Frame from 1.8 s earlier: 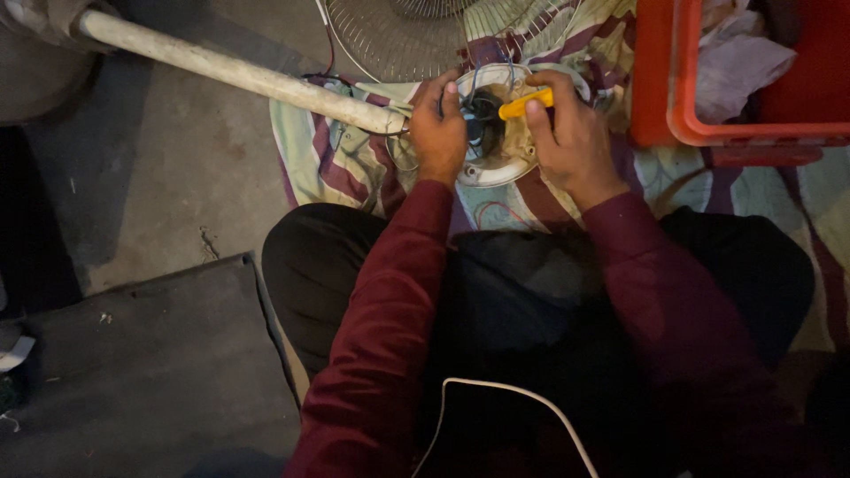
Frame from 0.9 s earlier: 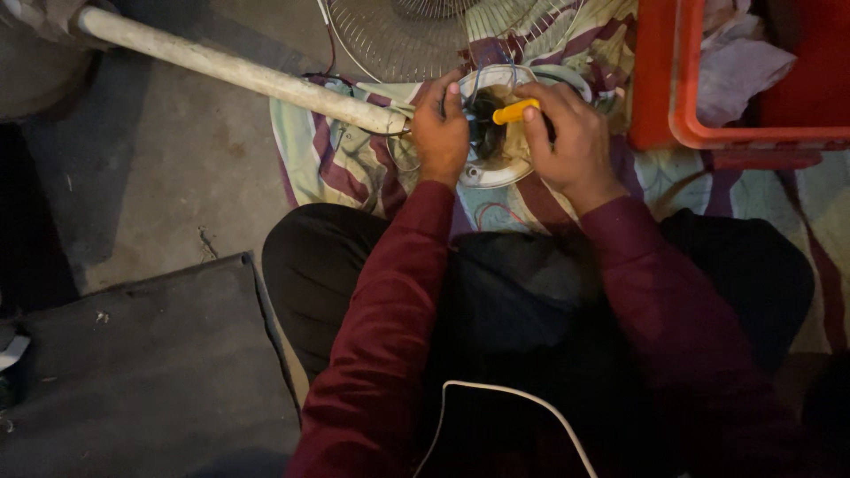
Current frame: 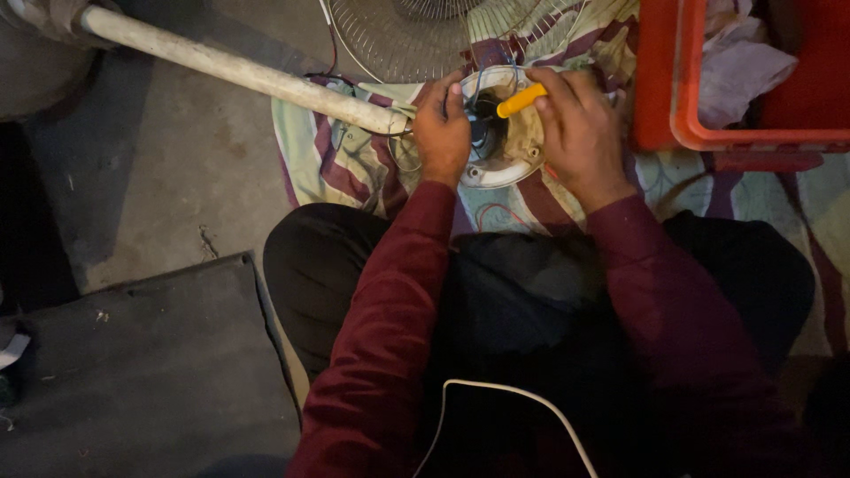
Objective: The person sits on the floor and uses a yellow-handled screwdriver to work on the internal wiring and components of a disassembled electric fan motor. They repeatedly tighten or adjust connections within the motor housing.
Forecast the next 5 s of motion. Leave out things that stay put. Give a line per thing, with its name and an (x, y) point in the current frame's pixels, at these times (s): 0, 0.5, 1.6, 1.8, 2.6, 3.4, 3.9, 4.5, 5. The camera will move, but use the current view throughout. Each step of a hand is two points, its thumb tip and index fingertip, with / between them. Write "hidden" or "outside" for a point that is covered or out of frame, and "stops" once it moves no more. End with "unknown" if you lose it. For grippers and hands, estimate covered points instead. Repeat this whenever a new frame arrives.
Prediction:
yellow-handled screwdriver: (517, 102) (522, 102) (523, 105) (523, 108) (522, 105) (533, 113) stops
right hand: (541, 103)/(535, 76) (538, 97)/(547, 79) (537, 102)/(543, 85) (534, 106)/(543, 85) (538, 100)/(543, 83) (541, 97)/(555, 74) (528, 109)/(543, 99) (551, 100)/(549, 88) (543, 93)/(572, 109)

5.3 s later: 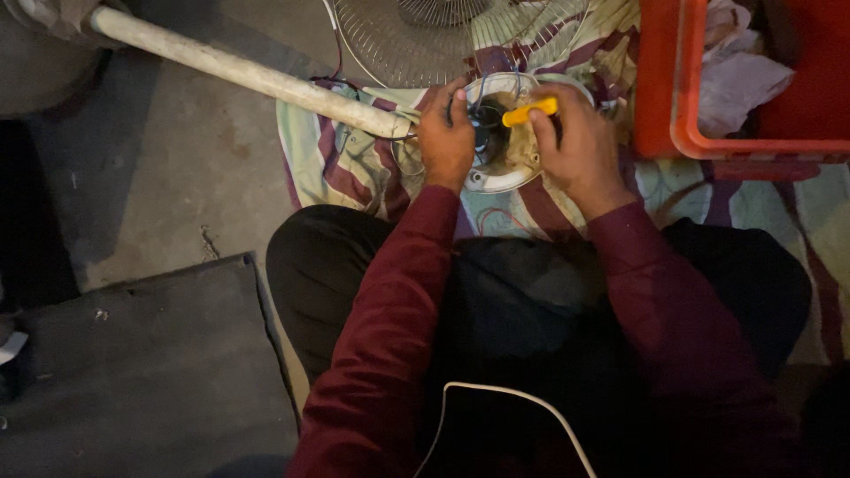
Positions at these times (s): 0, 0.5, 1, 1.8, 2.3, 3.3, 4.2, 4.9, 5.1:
right hand: (533, 114)/(544, 90) (539, 101)/(565, 119) (528, 117)/(537, 106) (524, 110)/(535, 97) (531, 108)/(542, 85) (527, 109)/(544, 97) (522, 106)/(556, 110) (525, 121)/(531, 103) (524, 115)/(534, 103)

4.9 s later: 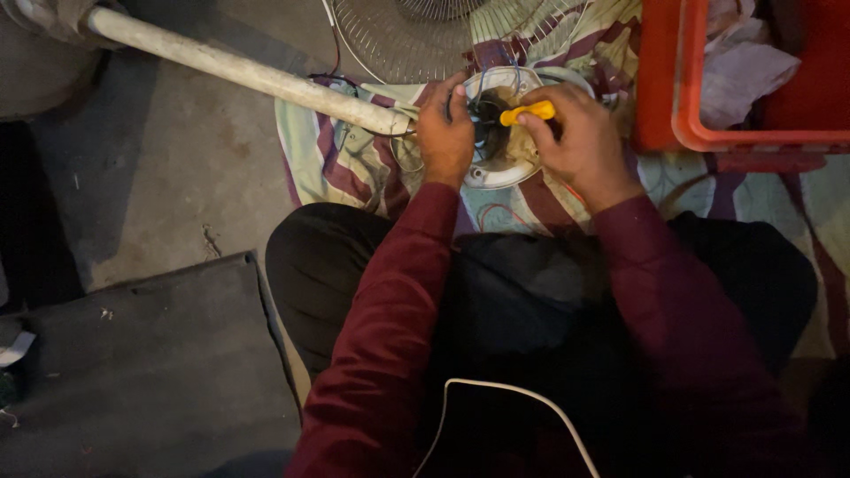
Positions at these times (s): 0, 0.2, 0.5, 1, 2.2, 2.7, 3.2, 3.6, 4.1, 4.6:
yellow-handled screwdriver: (522, 114) (523, 111) (528, 110) (528, 111) (543, 113) (526, 113) (524, 111) stops
right hand: (524, 117)/(530, 99) (523, 112)/(534, 99) (525, 104)/(544, 98) (526, 102)/(555, 95) (564, 79)/(580, 102) (535, 96)/(548, 94) (533, 96)/(544, 91) (534, 95)/(546, 93) (518, 111)/(522, 95) (525, 99)/(533, 89)

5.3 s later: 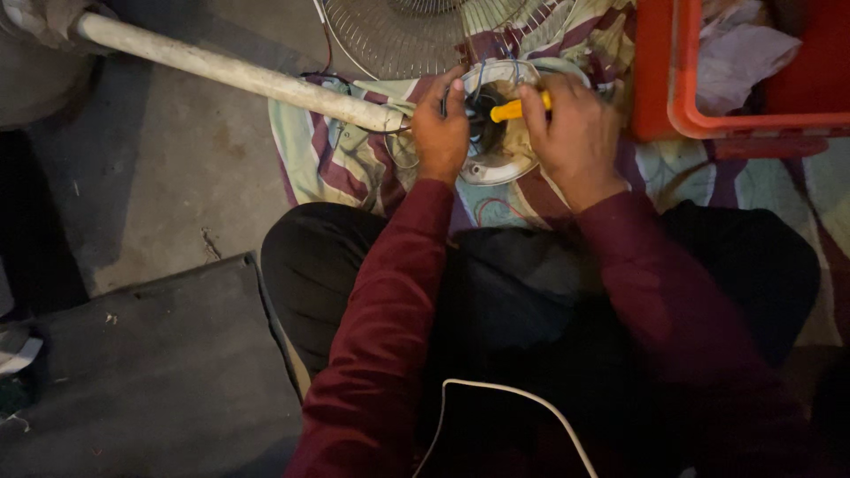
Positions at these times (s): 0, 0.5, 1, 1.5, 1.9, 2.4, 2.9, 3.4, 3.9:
right hand: (525, 92)/(542, 89) (514, 99)/(535, 87) (519, 99)/(527, 86) (511, 102)/(536, 100) (513, 110)/(513, 91) (505, 99)/(531, 97) (525, 85)/(533, 85) (505, 108)/(533, 108) (528, 98)/(538, 87)

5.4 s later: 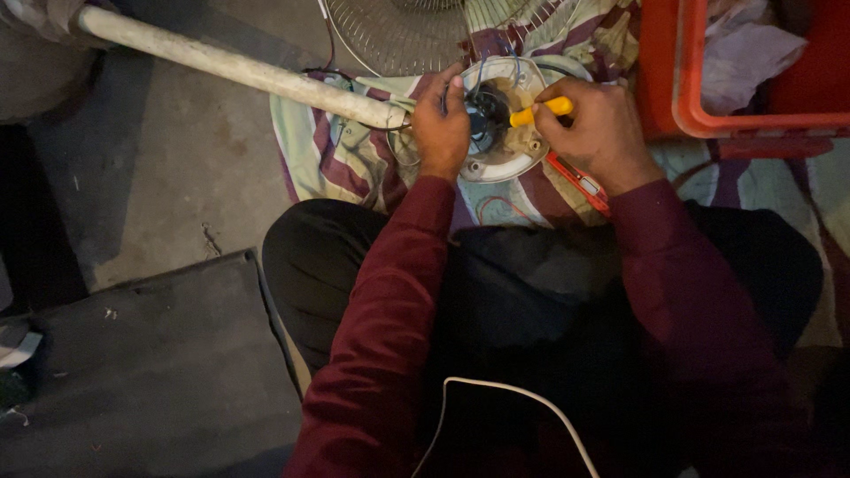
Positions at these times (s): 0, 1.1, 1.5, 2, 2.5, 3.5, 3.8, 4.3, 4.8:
right hand: (537, 108)/(540, 100) (517, 115)/(532, 91) (508, 117)/(540, 101) (530, 98)/(534, 87) (542, 88)/(545, 79) (546, 98)/(548, 78) (535, 99)/(548, 91) (535, 99)/(539, 75) (541, 87)/(560, 98)

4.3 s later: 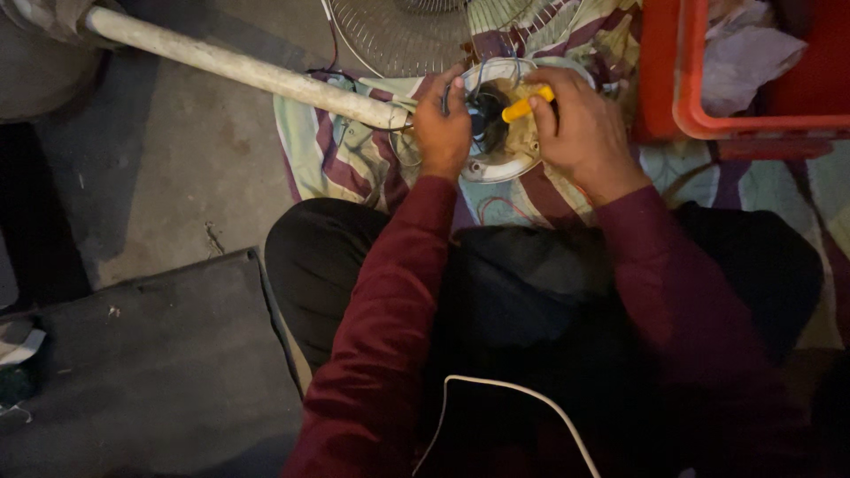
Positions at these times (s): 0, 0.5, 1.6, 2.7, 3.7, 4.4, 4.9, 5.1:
yellow-handled screwdriver: (523, 106) (534, 120) (532, 118) (529, 118) (534, 119) (529, 125) (530, 119) (529, 115)
right hand: (536, 100)/(540, 76) (542, 88)/(561, 99) (532, 120)/(543, 107) (529, 115)/(530, 104) (535, 125)/(537, 107) (519, 117)/(527, 104) (521, 126)/(529, 108) (512, 118)/(532, 104)

